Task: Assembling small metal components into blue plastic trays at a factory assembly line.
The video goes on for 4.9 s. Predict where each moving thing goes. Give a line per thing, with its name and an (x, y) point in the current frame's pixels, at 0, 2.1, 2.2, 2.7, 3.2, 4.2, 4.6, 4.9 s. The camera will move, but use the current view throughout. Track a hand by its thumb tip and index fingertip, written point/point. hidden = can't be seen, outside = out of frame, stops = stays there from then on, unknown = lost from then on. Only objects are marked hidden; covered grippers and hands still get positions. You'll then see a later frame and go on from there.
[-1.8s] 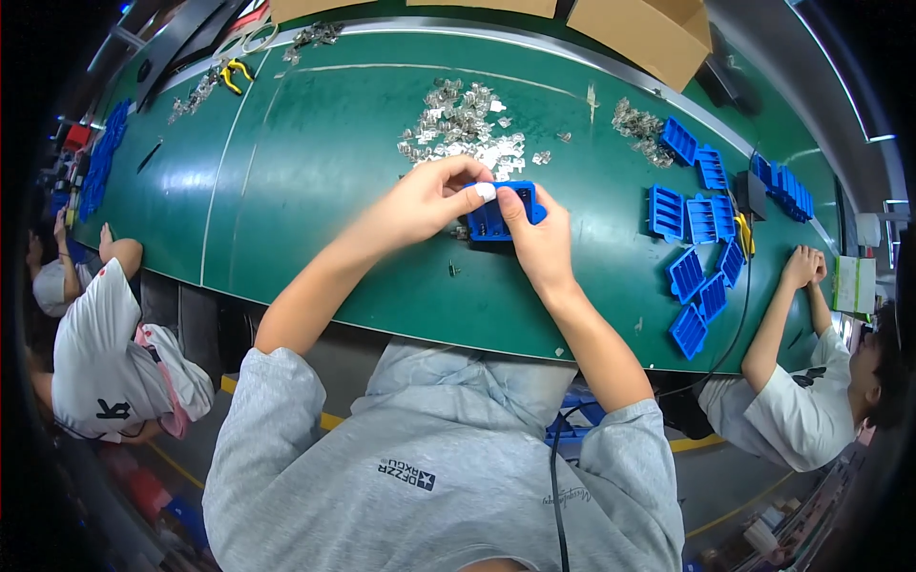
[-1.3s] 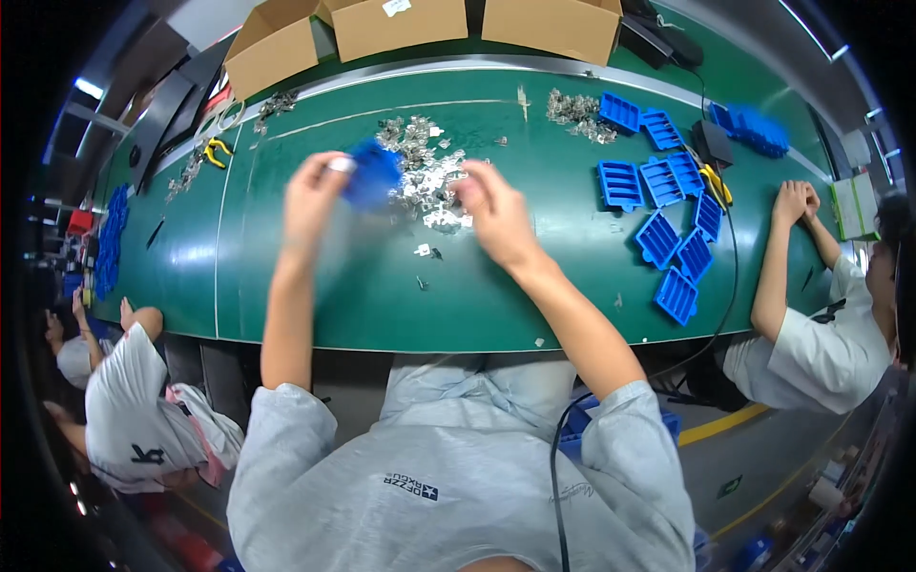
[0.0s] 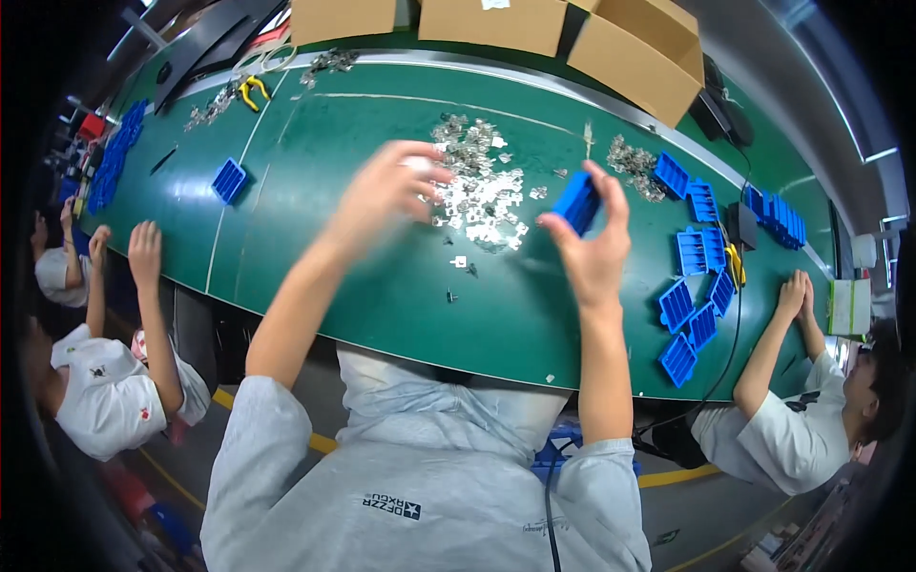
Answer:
blue plastic tray: (577, 203) (542, 220) (535, 224) (505, 286) (505, 286) (498, 283) (502, 246) (498, 238)
small metal contact plate: hidden (424, 188) (461, 190) (500, 225) (516, 230) (502, 223) (460, 178) (483, 207)
left hand: (410, 168)/(430, 159) (414, 194)/(421, 185) (448, 198)/(452, 190) (480, 234)/(479, 227) (478, 228)/(477, 222) (487, 229)/(488, 224) (458, 190)/(459, 180) (468, 212)/(474, 199)
right hand: (537, 219)/(597, 171) (554, 207)/(525, 196) (539, 213)/(521, 200) (509, 233)/(506, 226) (518, 232)/(508, 228) (504, 230)/(500, 220) (517, 220)/(507, 213) (512, 225)/(504, 219)

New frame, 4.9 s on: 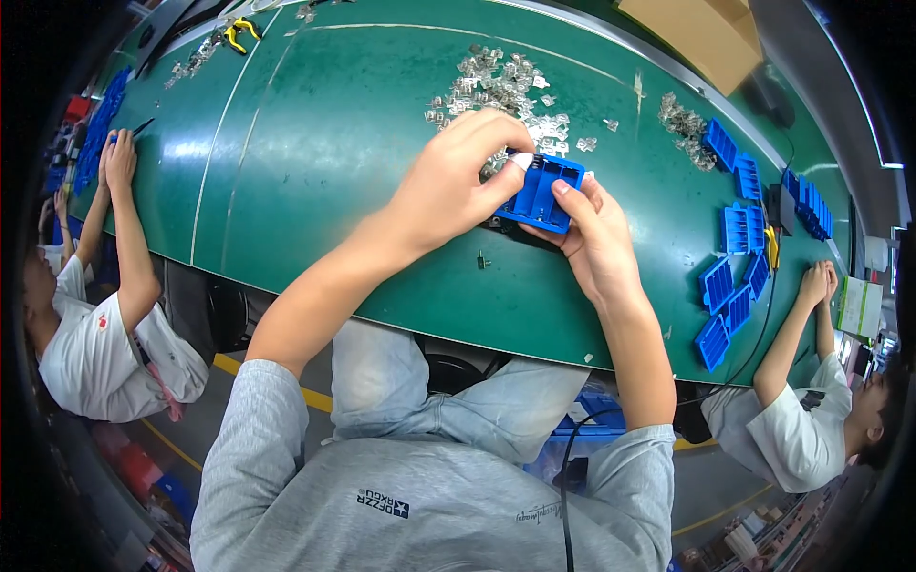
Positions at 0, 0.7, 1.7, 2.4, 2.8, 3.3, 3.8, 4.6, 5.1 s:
blue plastic tray: (541, 193) (548, 188) (544, 187) (530, 202) (535, 209) (548, 224) (565, 192) (580, 171) (581, 179)
small metal contact plate: hidden hidden hidden hidden hidden hidden (303, 21) (541, 158) (528, 171)
left hand: (514, 159)/(522, 144) (497, 153)/(512, 134) (506, 158)/(516, 140) (523, 174)/(534, 159) (541, 186)/(550, 167) (556, 211)/(563, 188) (301, 19)/(292, 22) (521, 161)/(539, 151) (529, 158)/(534, 161)
right hand: (563, 179)/(549, 171) (571, 178)/(571, 182) (568, 179)/(549, 167) (547, 191)/(528, 177) (563, 185)/(540, 177) (573, 190)/(551, 185) (603, 175)/(563, 168) (612, 157)/(578, 147) (608, 166)/(583, 154)

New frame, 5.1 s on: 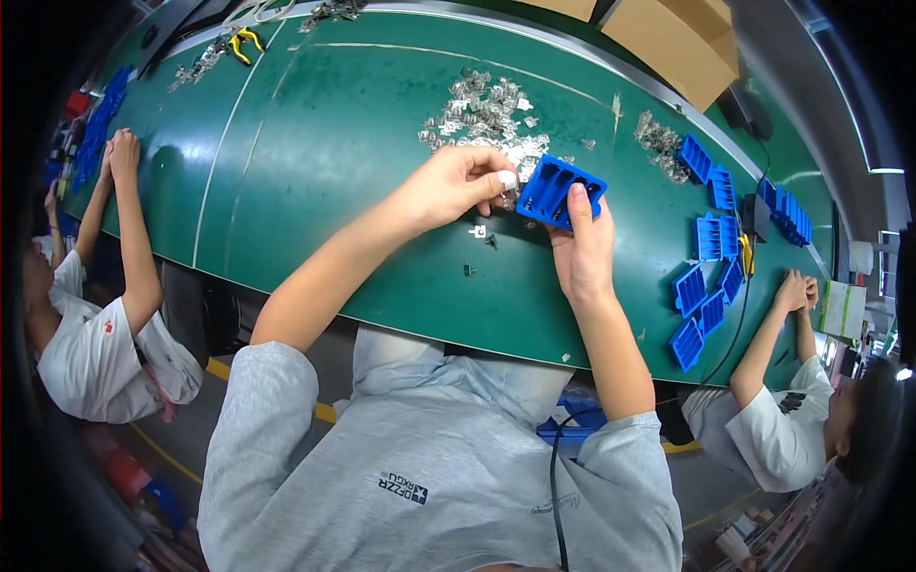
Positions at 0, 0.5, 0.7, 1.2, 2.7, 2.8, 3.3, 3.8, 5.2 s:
blue plastic tray: (560, 194) (528, 203) (522, 204) (523, 205) (521, 208) (520, 208) (532, 219) (555, 208) (575, 184)
small metal contact plate: (512, 187) (518, 168) (519, 170) (521, 172) hidden hidden hidden hidden hidden
left hand: (514, 176)/(518, 179) (502, 164)/(514, 155) (506, 168)/(516, 159) (504, 174)/(517, 161) (494, 178)/(512, 166) (495, 180)/(513, 167) (518, 208)/(524, 193) (525, 113)/(529, 109) (512, 131)/(522, 125)
right hand: (584, 183)/(563, 172) (555, 188)/(528, 183) (549, 190)/(522, 186) (544, 195)/(524, 187) (532, 205)/(518, 193) (531, 206)/(518, 192) (531, 203)/(523, 199) (558, 183)/(536, 187) (596, 173)/(570, 154)

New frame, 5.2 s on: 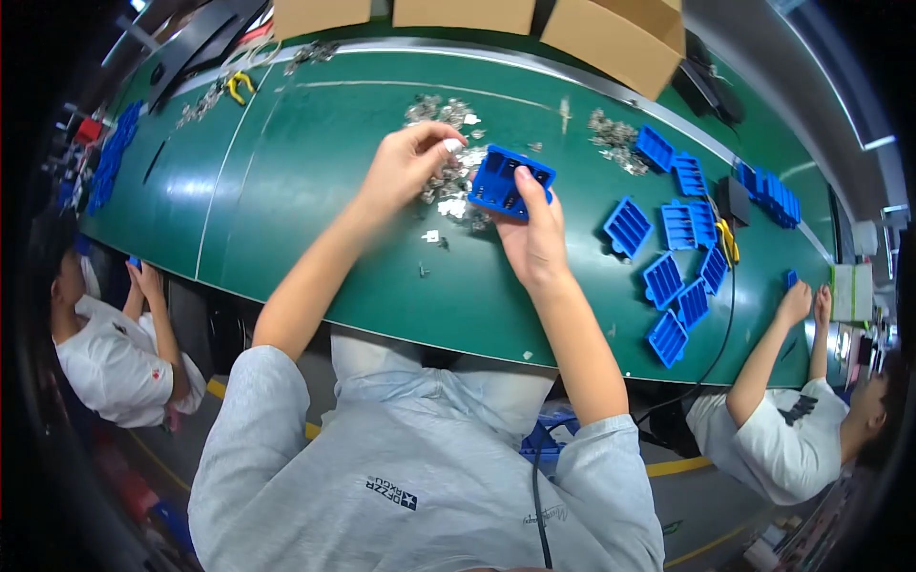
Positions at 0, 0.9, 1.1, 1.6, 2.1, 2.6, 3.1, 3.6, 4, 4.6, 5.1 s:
blue plastic tray: (511, 183) (511, 187) (515, 187) (521, 185) (502, 194) (496, 196) (443, 241) (436, 250) (438, 248) (524, 183) (623, 172)
small metal contact plate: (462, 146) (476, 181) (475, 185) (486, 170) (473, 160) (476, 165) (529, 115) hidden hidden hidden hidden
left hand: (454, 145)/(464, 139) (473, 170)/(477, 163) (475, 171)/(482, 165) (474, 171)/(485, 159) (454, 163)/(463, 149) (461, 169)/(468, 157) (518, 119)/(522, 116) (469, 112)/(474, 104) (464, 127)/(472, 121) (453, 136)/(487, 128) (466, 168)/(486, 149)
right hand: (526, 169)/(507, 158) (529, 170)/(502, 163) (534, 168)/(509, 162) (541, 168)/(517, 162) (521, 172)/(494, 174) (515, 175)/(487, 177) (453, 219)/(434, 222) (442, 231)/(424, 235) (444, 230)/(427, 236) (550, 173)/(503, 158) (637, 173)/(605, 142)

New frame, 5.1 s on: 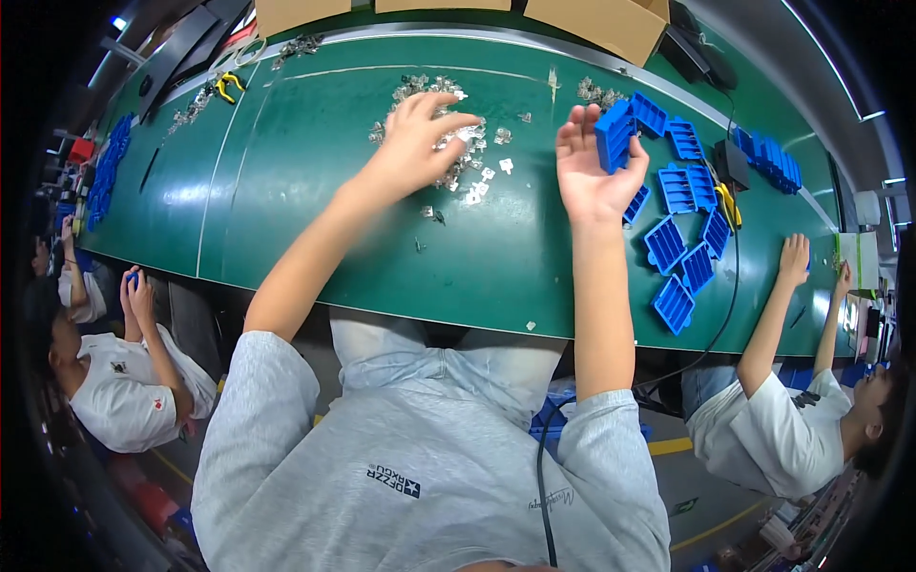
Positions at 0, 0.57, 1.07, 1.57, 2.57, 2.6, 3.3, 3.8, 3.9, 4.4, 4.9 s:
blue plastic tray: (615, 136) (588, 135) (603, 136) (597, 132) (480, 167) (480, 167) (477, 170) (470, 167) (465, 160) (452, 150) (452, 151)
left hand: (457, 143)/(475, 123) (487, 153)/(498, 127) (487, 136)/(499, 123) (507, 147)/(518, 139) (462, 156)/(468, 141) (462, 156)/(467, 141) (467, 159)/(467, 147) (468, 157)/(471, 143) (465, 143)/(470, 127) (467, 130)/(488, 130) (456, 145)/(494, 125)
right hand: (630, 136)/(594, 107) (608, 135)/(573, 116) (623, 136)/(587, 112) (616, 132)/(583, 116) (512, 145)/(501, 160) (512, 145)/(501, 161) (511, 150)/(499, 165) (509, 149)/(496, 162) (508, 146)/(492, 155) (488, 164)/(506, 137) (483, 182)/(508, 140)

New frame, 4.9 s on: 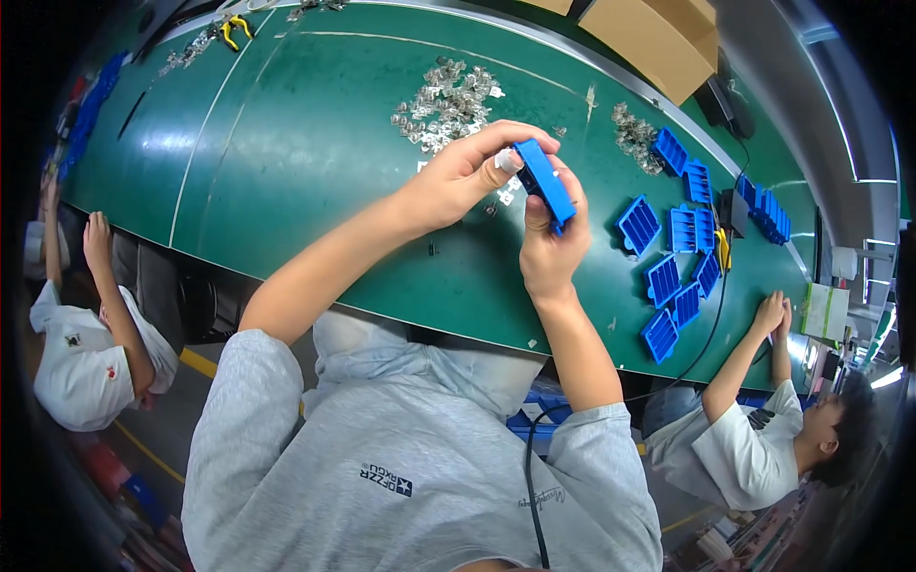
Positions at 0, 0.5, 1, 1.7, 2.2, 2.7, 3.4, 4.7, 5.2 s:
blue plastic tray: (544, 184) (550, 195) (524, 165) (214, 128) (214, 128) (214, 128) (214, 128) (214, 128) hidden
blue plastic tray: (638, 225) (638, 225) (638, 225) (623, 197) (532, 194) (616, 163) (584, 162) (523, 180) (525, 182)
small metal contact plate: hidden hidden hidden hidden hidden hidden (526, 141) (535, 149) (540, 157)
left hand: (520, 162)/(551, 143) (517, 172)/(549, 160) (494, 109)/(503, 109) (293, 100)/(283, 71) (527, 161)/(540, 158) (514, 150)/(531, 134) (528, 136)/(524, 127) (523, 141)/(527, 131) (524, 152)/(532, 142)
right hand: (525, 200)/(556, 160) (511, 206)/(548, 176) (506, 189)/(528, 145) (610, 190)/(633, 170) (508, 199)/(545, 155) (629, 157)/(609, 138) (606, 151)/(571, 136) (569, 159)/(515, 151) (564, 161)/(508, 150)

